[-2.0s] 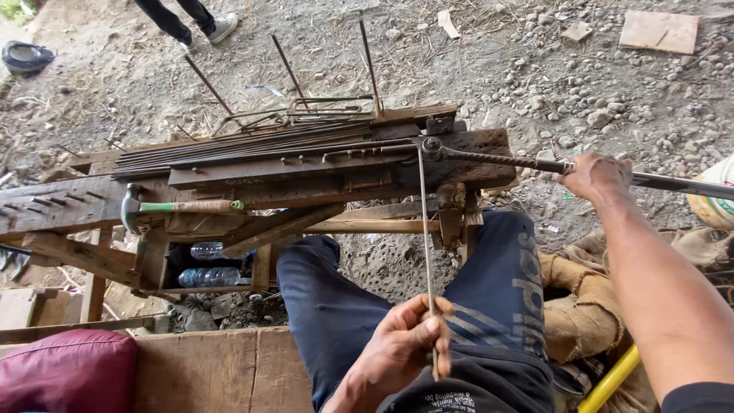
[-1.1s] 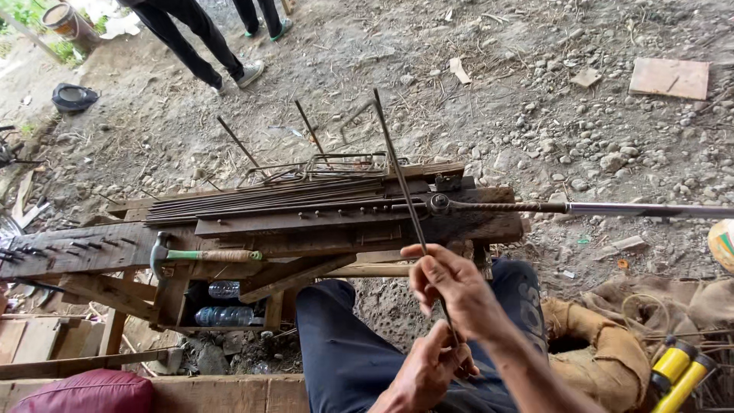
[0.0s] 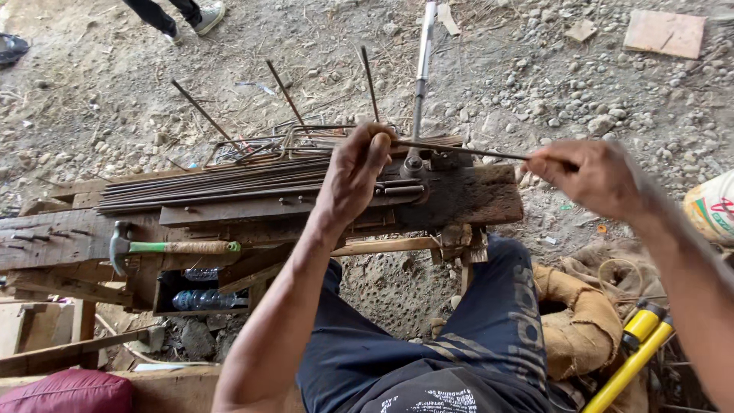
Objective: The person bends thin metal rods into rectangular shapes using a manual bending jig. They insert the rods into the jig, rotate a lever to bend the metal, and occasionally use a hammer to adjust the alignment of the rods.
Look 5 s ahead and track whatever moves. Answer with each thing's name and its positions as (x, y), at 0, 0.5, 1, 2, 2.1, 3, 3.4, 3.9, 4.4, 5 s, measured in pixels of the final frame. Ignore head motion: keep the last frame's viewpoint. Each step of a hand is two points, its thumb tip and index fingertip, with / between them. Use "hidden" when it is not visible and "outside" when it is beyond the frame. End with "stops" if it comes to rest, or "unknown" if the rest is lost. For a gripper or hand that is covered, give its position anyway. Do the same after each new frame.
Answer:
thin bent metal rod: (442, 148) (435, 147) (423, 158) (466, 124) (470, 132) (430, 189) (423, 187) (417, 188) (408, 192) (405, 190)
long metal bending lever: (421, 83) (421, 83) (421, 83) (421, 83) (421, 83) (421, 83) (421, 83) (421, 83) (470, 96) (540, 119)
left hand: (385, 143)/(396, 148) (367, 157)/(382, 170) (361, 146)/(371, 172) (382, 199)/(400, 201) (383, 209)/(400, 210) (380, 257)/(374, 228) (381, 252)/(376, 224) (388, 254)/(373, 224) (382, 259)/(371, 228) (380, 273)/(366, 231)
right hand: (534, 172)/(526, 167) (512, 139)/(509, 136) (519, 176)/(516, 168) (559, 151)/(555, 149) (559, 160)/(558, 150) (480, 184)/(495, 193) (468, 187)/(474, 197) (437, 138)/(398, 127) (476, 117)/(466, 119) (540, 138)/(528, 124)

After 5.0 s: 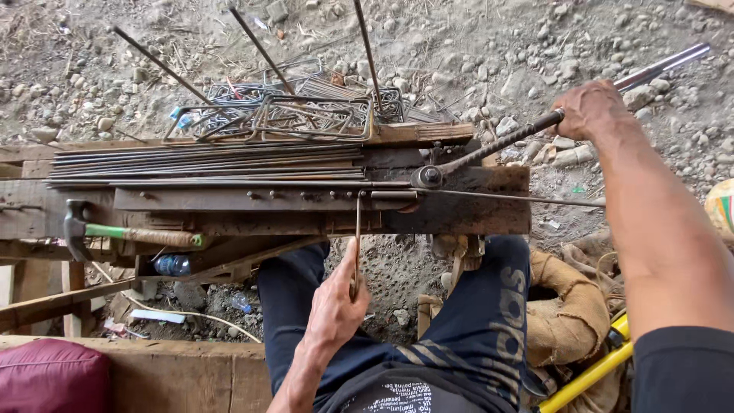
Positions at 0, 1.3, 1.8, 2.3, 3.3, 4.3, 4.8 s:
thin bent metal rod: (401, 189) (411, 207) (405, 207) (408, 212) (393, 244) (362, 217) (363, 224)
long metal bending lever: (579, 107) (614, 245) (602, 258) (601, 279) (413, 92) stops
left hand: (364, 284)/(352, 235) (356, 297)/(357, 237) (355, 292)/(353, 235) (366, 291)/(359, 238) (346, 275)/(362, 257) (336, 165)/(343, 157) (320, 165)/(336, 148)
right hand: (573, 126)/(560, 105) (575, 242)/(592, 253) (563, 253)/(593, 269) (562, 268)/(590, 286) (431, 353)/(431, 303) (390, 35)/(415, 56) (384, 110)/(409, 128)

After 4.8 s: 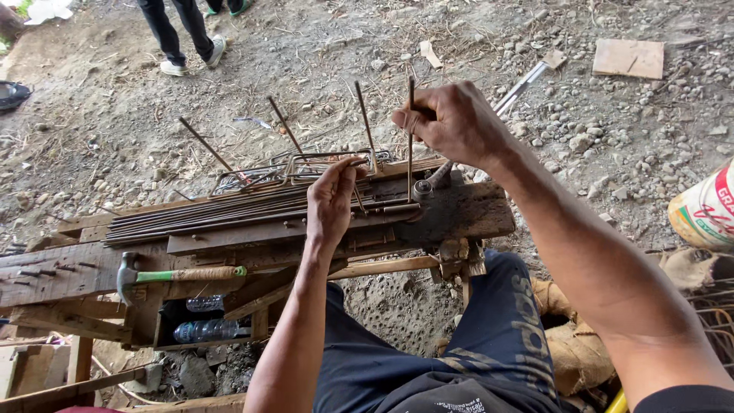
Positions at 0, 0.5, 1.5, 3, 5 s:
thin bent metal rod: (388, 206) (390, 186) (371, 232) (368, 233) (379, 231)
long metal bending lever: (491, 119) (491, 119) (491, 119) (408, 110) (576, 190)
left hand: (352, 171)/(361, 160) (401, 243)/(395, 214) (333, 249)/(330, 231) (333, 247)/(326, 226) (418, 254)/(417, 255)
right hand: (396, 118)/(411, 131) (449, 158)/(444, 163) (500, 196)/(484, 197) (431, 153)/(404, 148) (581, 201)/(596, 209)

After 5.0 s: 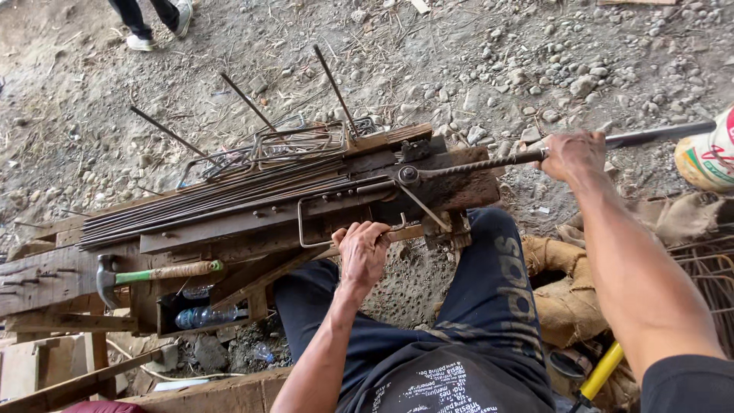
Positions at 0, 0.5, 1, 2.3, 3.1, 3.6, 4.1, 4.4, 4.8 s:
thin bent metal rod: (350, 212) (349, 218) (347, 215) (354, 214) (364, 225) (376, 234) (380, 234) stops
long metal bending lever: (559, 151) (571, 221) (574, 249) (568, 190) (562, 186) (560, 172) (518, 105) (494, 85) (495, 87)
left hand: (393, 234)/(392, 234) (392, 235)/(391, 236) (397, 236)/(391, 236) (351, 255)/(341, 227) (392, 284)/(390, 248) (418, 287)/(400, 245) (424, 286)/(408, 247) stops
right hand: (570, 159)/(585, 167) (538, 222)/(566, 226) (543, 242)/(560, 246) (546, 200)/(562, 194) (545, 198)/(559, 191) (543, 176)/(558, 186) (541, 97)/(548, 97) (514, 77)/(522, 75) (498, 64)/(487, 58)

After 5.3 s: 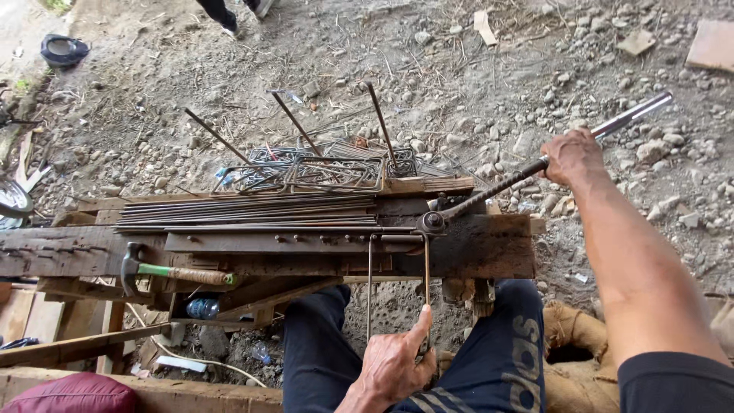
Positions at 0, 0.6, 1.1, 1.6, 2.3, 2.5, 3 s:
thin bent metal rod: (399, 289) (398, 288) (395, 297) (395, 295) (390, 284) (407, 265) (405, 254)
long metal bending lever: (557, 158) (605, 221) (610, 333) (611, 337) (619, 324) (619, 316) (619, 314)
left hand: (430, 353)/(428, 306) (426, 348)/(425, 302) (426, 358)/(422, 310) (425, 350)/(422, 302) (432, 330)/(428, 311) (436, 277)/(413, 280) (431, 269)/(416, 274)
right hand: (560, 154)/(565, 159) (586, 231)/(591, 224) (571, 319)/(596, 337) (580, 328)/(595, 343) (579, 323)/(604, 333) (584, 311)/(607, 318) (587, 309)/(606, 313)

